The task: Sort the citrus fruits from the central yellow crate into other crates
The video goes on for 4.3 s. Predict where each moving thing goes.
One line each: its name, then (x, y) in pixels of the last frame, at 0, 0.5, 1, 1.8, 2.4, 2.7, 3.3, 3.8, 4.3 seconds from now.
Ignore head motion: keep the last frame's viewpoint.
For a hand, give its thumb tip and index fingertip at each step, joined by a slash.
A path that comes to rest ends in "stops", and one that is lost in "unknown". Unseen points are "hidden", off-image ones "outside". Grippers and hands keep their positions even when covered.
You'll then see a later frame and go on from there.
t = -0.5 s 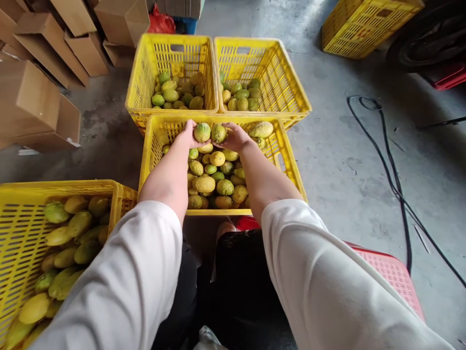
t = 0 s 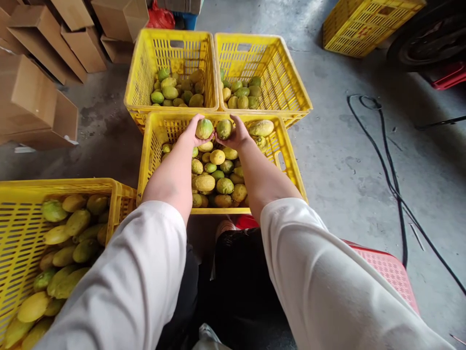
left hand: (203, 114)/(209, 118) (198, 116)/(204, 119) (204, 117)/(208, 116) (204, 113)/(203, 121) (196, 111)/(202, 116) (197, 110)/(202, 118) (197, 109)/(203, 115) (191, 115)/(199, 116) (192, 111)/(202, 113)

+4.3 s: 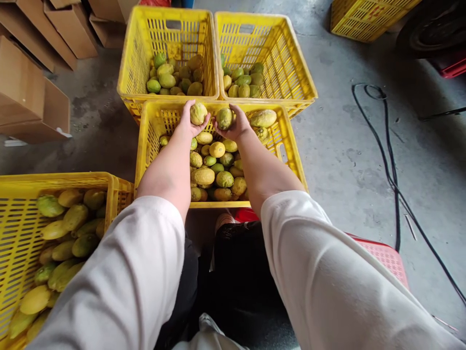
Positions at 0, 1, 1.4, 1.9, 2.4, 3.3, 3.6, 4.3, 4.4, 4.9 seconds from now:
yellow-green striped citrus fruit: (198, 114) (197, 112) (199, 108) (198, 107) (198, 108) (199, 108) (202, 100) stops
green blotchy citrus fruit: (224, 119) (221, 116) (228, 119) (224, 112) (232, 112) (235, 106) (231, 109) (229, 105) (230, 109) (222, 111)
left hand: (191, 100)/(202, 103) (187, 103)/(196, 101) (191, 102)/(199, 96) (190, 99)/(198, 96) (188, 99)/(201, 96) (188, 98)/(201, 94) (191, 93)/(205, 90) (191, 93)/(207, 87) (191, 91)/(205, 87) (188, 94)/(202, 88)
right hand: (229, 103)/(220, 109) (232, 102)/(222, 106) (227, 99)/(225, 109) (230, 96)/(224, 106) (242, 99)/(235, 102) (245, 96)/(234, 96) (245, 85)/(234, 97) (236, 86)/(227, 98) (236, 87)/(227, 103) (235, 91)/(225, 102)

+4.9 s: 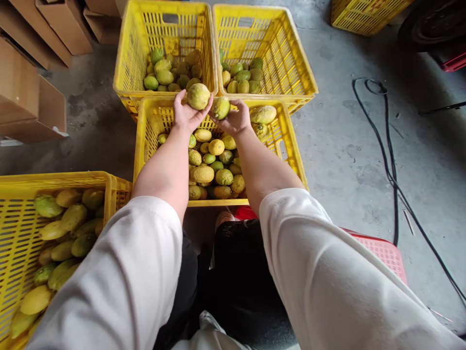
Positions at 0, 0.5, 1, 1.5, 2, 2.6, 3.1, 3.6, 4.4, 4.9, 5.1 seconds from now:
yellow-green striped citrus fruit: (198, 96) (191, 96) (189, 95) (198, 97) (197, 103) (198, 103) (200, 98) (201, 105) (202, 104) (201, 106) (201, 108)
green blotchy citrus fruit: (220, 108) (230, 109) (228, 108) (223, 101) (231, 108) (231, 109) (227, 106) (223, 110) (222, 111) (224, 110) (226, 106)
left hand: (185, 90)/(199, 84) (178, 86)/(196, 83) (178, 86)/(191, 81) (186, 92)/(200, 83) (189, 88)/(201, 89) (192, 88)/(202, 92) (189, 89)/(205, 90) (190, 96)/(201, 95) (192, 93)/(202, 92) (191, 88)/(204, 94) (196, 98)/(202, 94)
right hand: (233, 87)/(223, 98) (238, 94)/(231, 101) (232, 88)/(227, 97) (237, 86)/(229, 92) (237, 83)/(229, 98) (246, 84)/(238, 99) (233, 88)/(228, 99) (234, 90)/(228, 100) (225, 104)/(225, 96) (227, 90)/(216, 101) (235, 89)/(227, 96)

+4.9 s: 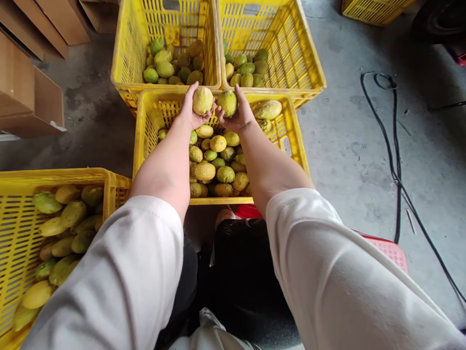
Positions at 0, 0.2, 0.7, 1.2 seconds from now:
green blotchy citrus fruit: (227, 104) (229, 100) (232, 103) (235, 98)
left hand: (193, 80)/(206, 87) (197, 91)/(204, 86) (194, 78)/(206, 85) (188, 78)/(201, 83)
right hand: (230, 82)/(218, 95) (239, 81)/(230, 89) (232, 81)/(227, 92) (239, 79)/(232, 89)

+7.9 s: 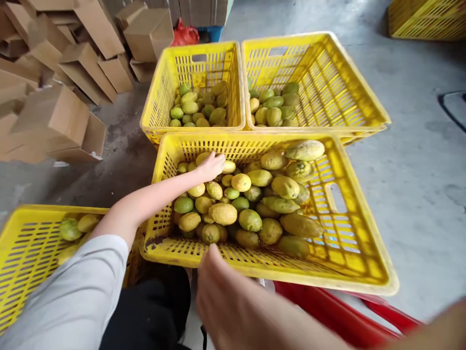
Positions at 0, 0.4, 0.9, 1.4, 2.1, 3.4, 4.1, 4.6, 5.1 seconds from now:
large yellow citrus fruit: (223, 214) (223, 214) (216, 215) (236, 194) (262, 172) (262, 179) (259, 173) (267, 176) (269, 174)
pale yellow citrus fruit: hidden hidden hidden (212, 170) (223, 167) (221, 168) (218, 175) (223, 170) (224, 163)
left hand: (218, 168)/(222, 163) (204, 170)/(210, 163) (211, 174)/(210, 160) (225, 165)/(220, 165) (225, 145)/(236, 159) (221, 151)/(234, 158) (216, 150)/(230, 161) (221, 150)/(240, 160) (216, 151)/(232, 154)
right hand: (214, 252)/(197, 250) (229, 175)/(232, 169) (223, 227)/(211, 208) (232, 177)/(224, 185) (271, 156)/(248, 164) (263, 162)/(248, 168) (276, 159)/(258, 159) (278, 157)/(256, 161) (275, 156)/(252, 164)

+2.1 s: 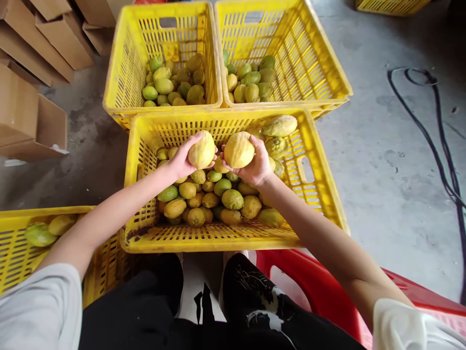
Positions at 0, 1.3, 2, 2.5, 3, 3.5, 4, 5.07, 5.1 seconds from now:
large yellow citrus fruit: (239, 151) (239, 158) (237, 152) (244, 154) (246, 153) (232, 157) (232, 158) (237, 151) (239, 150)
pale yellow citrus fruit: (202, 150) (200, 151) (198, 159) (203, 153) (203, 146) (204, 154) (204, 155) (204, 147) (205, 147)
left hand: (201, 125)/(214, 141) (199, 133)/(212, 139) (194, 133)/(209, 143) (198, 132)/(218, 141) (194, 133)/(210, 135) (197, 140)/(212, 138) (200, 138)/(213, 145) (194, 140)/(210, 139) (195, 139)/(211, 139)
right hand: (247, 133)/(226, 144) (240, 141)/(227, 148) (252, 137)/(236, 138) (255, 135)/(234, 141) (251, 134)/(230, 144) (243, 143)/(229, 143) (242, 142)/(226, 147) (247, 140)/(231, 141) (248, 139)/(232, 141)

